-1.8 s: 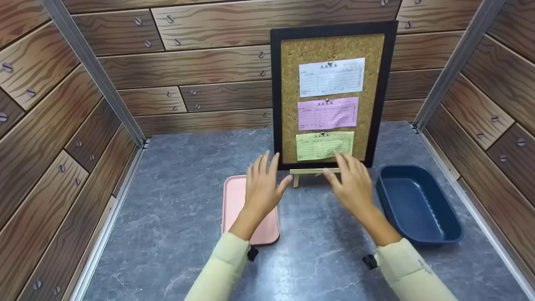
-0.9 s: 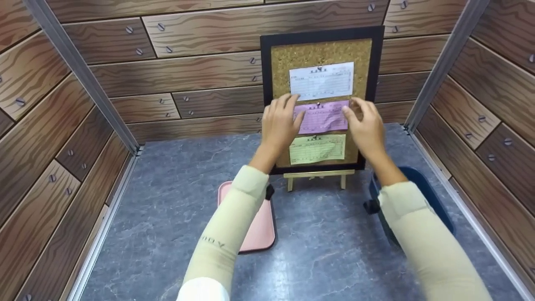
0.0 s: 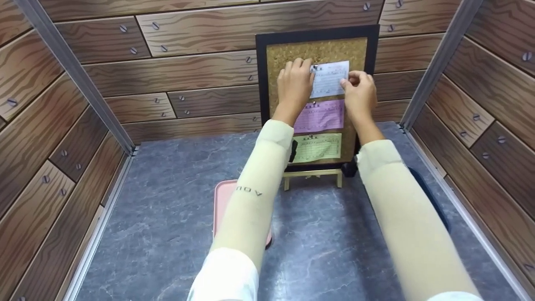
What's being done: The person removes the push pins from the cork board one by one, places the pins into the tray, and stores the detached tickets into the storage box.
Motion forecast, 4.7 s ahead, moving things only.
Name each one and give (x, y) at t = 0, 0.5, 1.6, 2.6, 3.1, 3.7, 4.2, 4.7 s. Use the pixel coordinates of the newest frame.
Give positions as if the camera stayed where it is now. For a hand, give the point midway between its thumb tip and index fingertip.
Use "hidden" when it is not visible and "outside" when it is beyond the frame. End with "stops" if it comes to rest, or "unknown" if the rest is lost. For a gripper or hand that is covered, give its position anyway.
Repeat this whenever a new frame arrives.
white paper ticket: (318, 80) (318, 81) (319, 81) (324, 82) (339, 85) (361, 98) (381, 117) (400, 145)
small metal push pin: (315, 68) (315, 66) (314, 65) (303, 77) (289, 91) (265, 121) (253, 146) (244, 167)
left hand: (319, 73) (320, 73) (320, 74) (310, 84) (296, 97) (274, 127) (262, 149) (253, 172)
right hand: (351, 84) (349, 85) (349, 80) (354, 83) (372, 90) (394, 107) (414, 130) (430, 160)

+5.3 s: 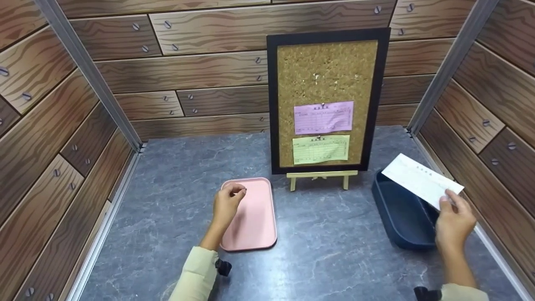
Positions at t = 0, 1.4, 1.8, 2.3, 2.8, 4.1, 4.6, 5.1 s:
white paper ticket: (421, 181) (403, 204) (413, 206) stops
small metal push pin: (245, 190) (245, 205) (246, 206) (247, 207) (247, 207) hidden hidden hidden
left hand: (254, 192) (255, 207) (255, 202) (264, 180) (275, 158) (319, 118) (326, 113) (326, 109)
right hand: (448, 195) (434, 207) (444, 210) (429, 191) (409, 171) (365, 127) (356, 120) (356, 121)

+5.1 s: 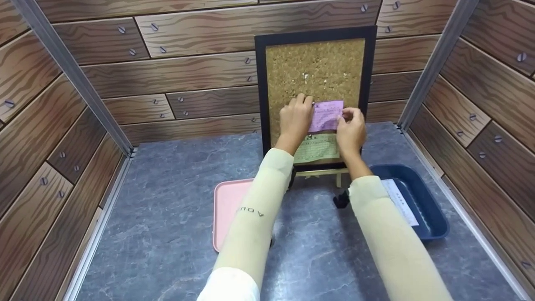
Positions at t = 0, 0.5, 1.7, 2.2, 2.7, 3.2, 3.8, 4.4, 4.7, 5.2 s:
purple paper ticket: (314, 117) (314, 117) (315, 117) (316, 117) (317, 117) (317, 118) (325, 119) (353, 128) (373, 135) (396, 148)
small metal push pin: (313, 103) (313, 104) (314, 104) (315, 104) (315, 105) (311, 108) (286, 125) (259, 151) (252, 163) (247, 177)
left hand: (316, 108) (316, 108) (321, 110) (321, 110) (321, 111) (317, 113) (292, 130) (267, 155) (261, 166) (255, 178)
right hand: (347, 119) (342, 119) (344, 118) (345, 118) (346, 118) (346, 118) (354, 122) (378, 136) (397, 144) (420, 159)

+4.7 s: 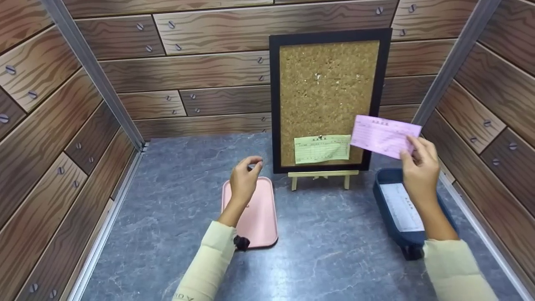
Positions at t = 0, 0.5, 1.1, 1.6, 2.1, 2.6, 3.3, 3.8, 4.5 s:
purple paper ticket: (385, 137) (408, 152) (419, 170) (419, 185) (416, 192) (413, 198) (409, 205) stops
small metal push pin: (262, 161) (255, 175) (250, 191) (250, 203) (253, 212) (255, 215) stops
left hand: (270, 164) (263, 177) (259, 193) (258, 204) (261, 212) (263, 216) (264, 216) (264, 208) (283, 173)
right hand: (409, 148) (432, 164) (443, 183) (441, 196) (441, 205) (436, 207) (434, 212) (441, 209) (407, 178)

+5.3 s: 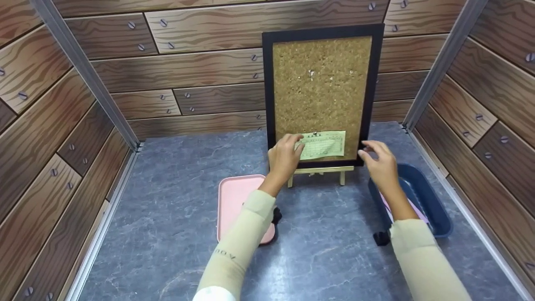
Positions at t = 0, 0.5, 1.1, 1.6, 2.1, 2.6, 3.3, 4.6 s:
small metal push pin: (315, 134) (315, 134) (316, 133) (315, 133) (317, 134) (317, 133) (316, 135) (294, 145)
left hand: (310, 145) (318, 139) (320, 137) (321, 138) (322, 137) (322, 138) (321, 139) (300, 150)
right hand: (366, 151) (353, 143) (344, 142) (344, 143) (344, 144) (345, 144) (346, 143) (357, 147)

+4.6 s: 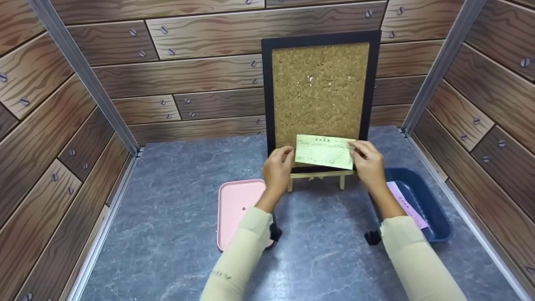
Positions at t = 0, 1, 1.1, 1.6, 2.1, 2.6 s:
green paper ticket: (324, 152) (374, 160) (380, 163) (406, 181) (410, 192) (409, 202)
small metal push pin: (293, 150) (249, 180) (246, 184) (238, 201) (240, 209) (243, 215)
left hand: (299, 155) (257, 182) (255, 185) (248, 202) (250, 211) (252, 217)
right hand: (356, 151) (409, 168) (414, 172) (440, 193) (444, 203) (441, 208)

